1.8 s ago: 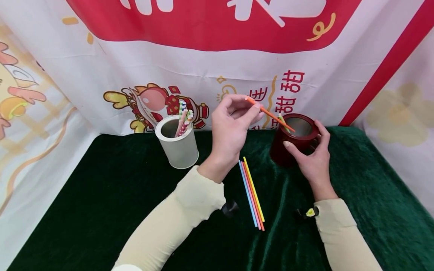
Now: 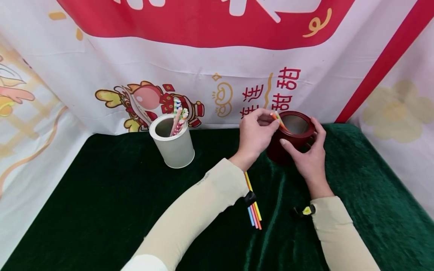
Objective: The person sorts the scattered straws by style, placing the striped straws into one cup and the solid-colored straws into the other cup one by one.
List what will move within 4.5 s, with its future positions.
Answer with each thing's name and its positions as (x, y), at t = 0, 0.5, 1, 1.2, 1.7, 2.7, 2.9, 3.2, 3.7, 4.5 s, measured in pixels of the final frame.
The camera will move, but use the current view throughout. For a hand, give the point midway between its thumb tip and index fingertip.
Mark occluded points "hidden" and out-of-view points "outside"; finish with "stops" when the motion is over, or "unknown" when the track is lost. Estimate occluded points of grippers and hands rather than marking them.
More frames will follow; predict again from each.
blue straw: (250, 212) (250, 212) (250, 212) (250, 212) (250, 212) (250, 212) (250, 212) (233, 194) (233, 196) (222, 183)
left hand: (275, 118) (275, 118) (277, 120) (275, 121) (261, 135) (234, 159) (235, 161) (235, 162) (235, 163) (227, 140)

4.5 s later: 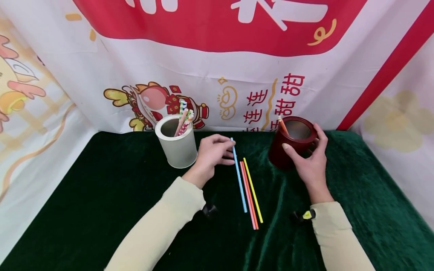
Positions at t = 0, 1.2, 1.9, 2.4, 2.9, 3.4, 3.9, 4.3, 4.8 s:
blue straw: (239, 175) (247, 129) (254, 117) (261, 113) (275, 121) (279, 124) (282, 126) stops
left hand: (231, 142) (222, 110) (230, 102) (239, 101) (262, 110) (268, 115) (274, 119) (276, 120) (279, 123)

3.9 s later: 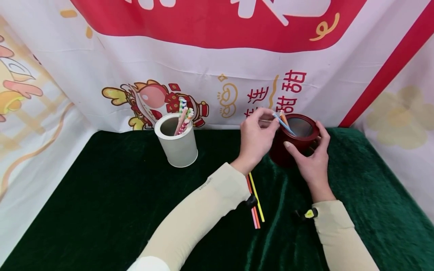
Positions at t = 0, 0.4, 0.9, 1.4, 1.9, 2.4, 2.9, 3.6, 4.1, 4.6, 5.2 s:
pink straw: (254, 215) (254, 215) (254, 215) (254, 215) (254, 215) (254, 215) (254, 215) (251, 194) (249, 191) (245, 190) (242, 184)
left hand: (275, 117) (278, 118) (280, 121) (281, 120) (269, 125) (248, 137) (241, 153) (242, 161) (242, 160) (241, 158) (234, 153)

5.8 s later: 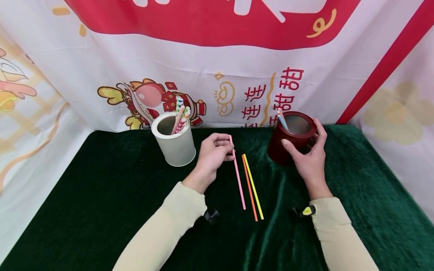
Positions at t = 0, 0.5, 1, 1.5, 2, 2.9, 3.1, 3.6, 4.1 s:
pink straw: (237, 172) (240, 159) (245, 152) (245, 146) (246, 139) (255, 114) (259, 109) (268, 111) (273, 116)
left hand: (229, 141) (226, 128) (228, 123) (227, 118) (227, 112) (233, 97) (233, 93) (247, 96) (256, 102)

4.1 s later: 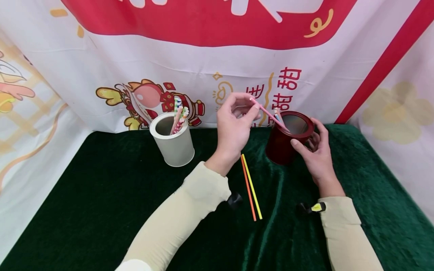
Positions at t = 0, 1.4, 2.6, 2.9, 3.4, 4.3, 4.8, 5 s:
pink straw: (270, 115) (278, 118) (278, 119) (279, 120) stops
left hand: (253, 102) (270, 109) (271, 111) (271, 113) (273, 117) (276, 120) (271, 120) (265, 123)

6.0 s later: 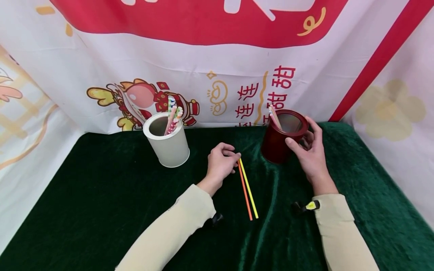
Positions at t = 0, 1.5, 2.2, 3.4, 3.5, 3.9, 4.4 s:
orange straw: (245, 188) (247, 188) (239, 186) (234, 181) (234, 179) (232, 170) (236, 156)
left hand: (234, 151) (236, 157) (238, 157) (226, 148) (225, 145) (224, 135) (222, 125)

